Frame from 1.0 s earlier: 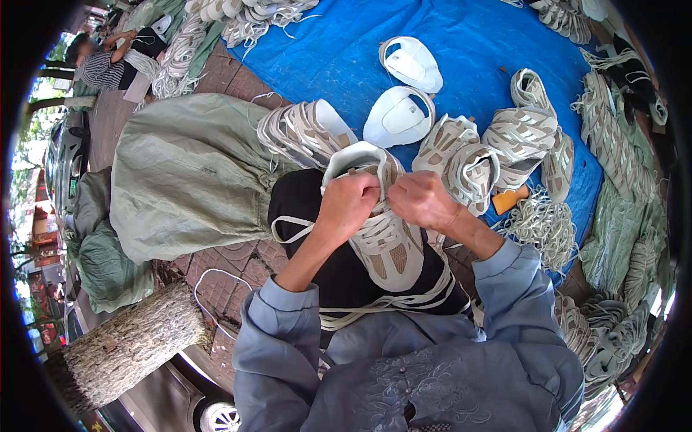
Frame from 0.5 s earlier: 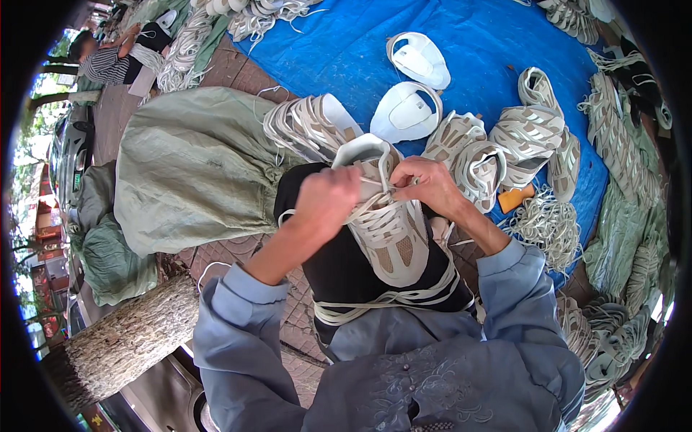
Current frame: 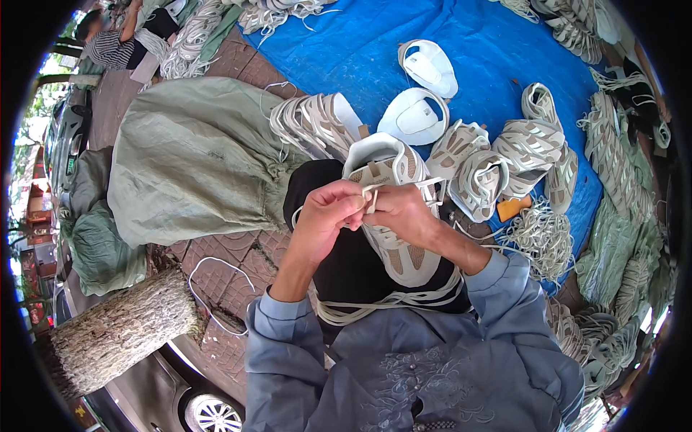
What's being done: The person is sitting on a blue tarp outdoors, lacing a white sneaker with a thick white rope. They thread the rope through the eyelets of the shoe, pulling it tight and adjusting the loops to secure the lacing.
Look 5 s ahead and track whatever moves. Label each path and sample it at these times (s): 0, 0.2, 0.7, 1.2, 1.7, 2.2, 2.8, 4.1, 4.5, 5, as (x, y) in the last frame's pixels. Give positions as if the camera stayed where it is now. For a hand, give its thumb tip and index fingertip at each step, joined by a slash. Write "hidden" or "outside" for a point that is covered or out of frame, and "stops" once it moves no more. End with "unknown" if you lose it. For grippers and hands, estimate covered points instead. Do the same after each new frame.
white shoelace: (385, 216) (388, 203) (386, 198) (381, 216) (381, 220) (383, 222) (390, 213) stops
left hand: (359, 198)/(366, 196) (262, 185)/(266, 176) (186, 191)/(186, 179) (335, 190)/(335, 178) (354, 197)/(353, 196) (361, 211)/(359, 200) (369, 187)/(367, 190) (393, 183)/(398, 184) (389, 185)/(393, 180) (396, 179)/(394, 180)
right hand: (368, 216)/(367, 208) (471, 140)/(461, 143) (540, 78)/(530, 73) (392, 222)/(393, 217) (387, 214)/(388, 211) (380, 224)/(379, 217) (416, 189)/(420, 186) (409, 192)/(415, 189) (407, 188)/(416, 189) (412, 189)/(414, 183)

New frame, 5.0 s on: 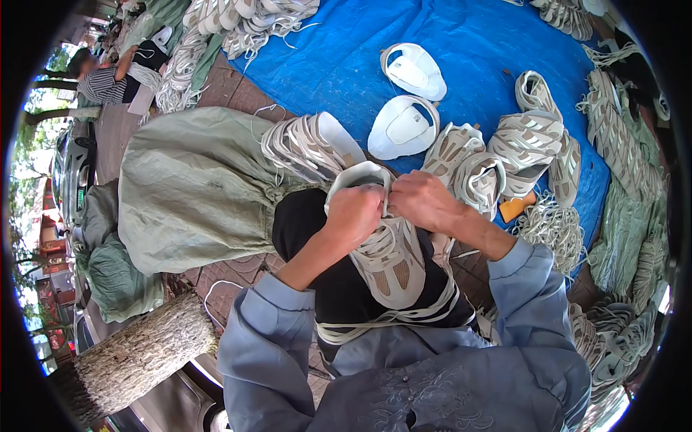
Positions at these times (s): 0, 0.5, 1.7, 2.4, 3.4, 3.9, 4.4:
beige and white sneaker upper: (382, 238) (378, 236) (261, 251) (305, 255) (353, 260) (373, 254) (374, 224)
white shoelace: (376, 241) (361, 229) (219, 235) (279, 264) (331, 279) (355, 288) (356, 249)
beige and white sneaker upper: hidden hidden (362, 220) (376, 206) (401, 240) (400, 234) (396, 205)
left hand: (378, 202)/(377, 202) (226, 162)/(228, 158) (205, 180)/(234, 170) (285, 209)/(298, 215) (316, 243)/(328, 232) (341, 248)/(351, 227) (347, 200)/(350, 185)
right hand: (397, 210)/(397, 203) (400, 204)/(395, 195) (406, 178)/(398, 164) (389, 196)/(391, 187) (374, 184)/(366, 183) (362, 207)/(358, 197) (379, 228)/(371, 206)

